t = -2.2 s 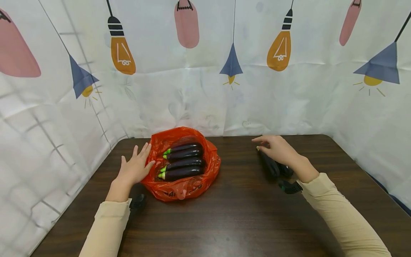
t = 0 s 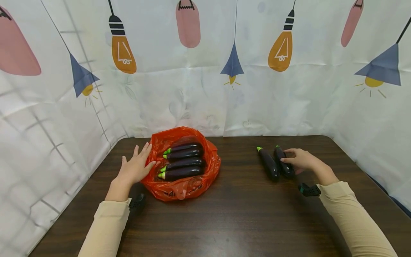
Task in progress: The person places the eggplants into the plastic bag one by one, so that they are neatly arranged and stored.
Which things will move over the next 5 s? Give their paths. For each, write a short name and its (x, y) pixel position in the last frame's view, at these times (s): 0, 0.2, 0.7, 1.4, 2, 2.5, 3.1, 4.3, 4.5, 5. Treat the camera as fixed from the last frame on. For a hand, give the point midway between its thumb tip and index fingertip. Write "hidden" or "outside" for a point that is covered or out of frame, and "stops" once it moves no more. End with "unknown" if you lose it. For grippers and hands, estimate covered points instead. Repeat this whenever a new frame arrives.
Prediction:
dark purple eggplant: (284, 162) (285, 162) (288, 153) (274, 146) (259, 145) (246, 145) (228, 147) (188, 146) (185, 144) (180, 142)
right hand: (279, 157) (280, 157) (282, 149) (269, 142) (252, 142) (240, 143) (221, 146) (184, 147) (183, 145) (177, 143)

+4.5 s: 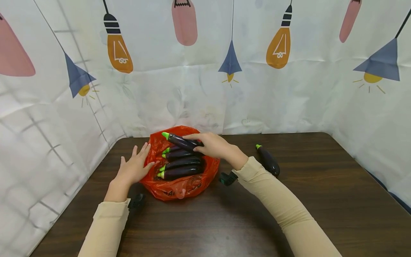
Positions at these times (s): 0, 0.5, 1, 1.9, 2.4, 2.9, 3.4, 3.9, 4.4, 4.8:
right hand: (181, 144) (175, 142) (172, 142) (172, 144) (174, 143) (177, 143) (177, 140) (177, 139) (180, 139) (188, 141)

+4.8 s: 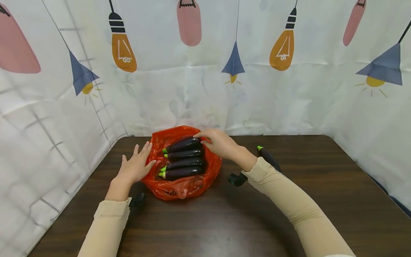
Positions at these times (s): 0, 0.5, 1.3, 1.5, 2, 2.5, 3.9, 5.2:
dark purple eggplant: (270, 159) (270, 159) (270, 159) (270, 159) (270, 159) (270, 159) (271, 164) (261, 160)
right hand: (190, 141) (210, 143) (242, 144) (249, 145) (258, 150) (263, 154) (264, 158) (253, 153)

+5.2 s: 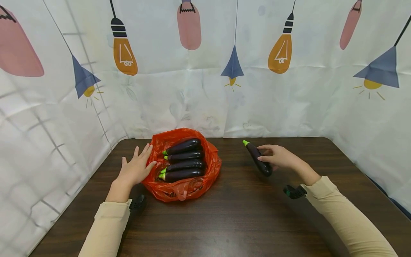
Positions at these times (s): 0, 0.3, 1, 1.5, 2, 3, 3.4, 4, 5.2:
dark purple eggplant: (258, 158) (253, 157) (239, 157) (228, 155) (216, 152) (193, 149) (185, 150) (181, 153) (181, 156)
right hand: (253, 154) (247, 152) (234, 152) (223, 151) (210, 150) (188, 149) (181, 150) (178, 153) (176, 154)

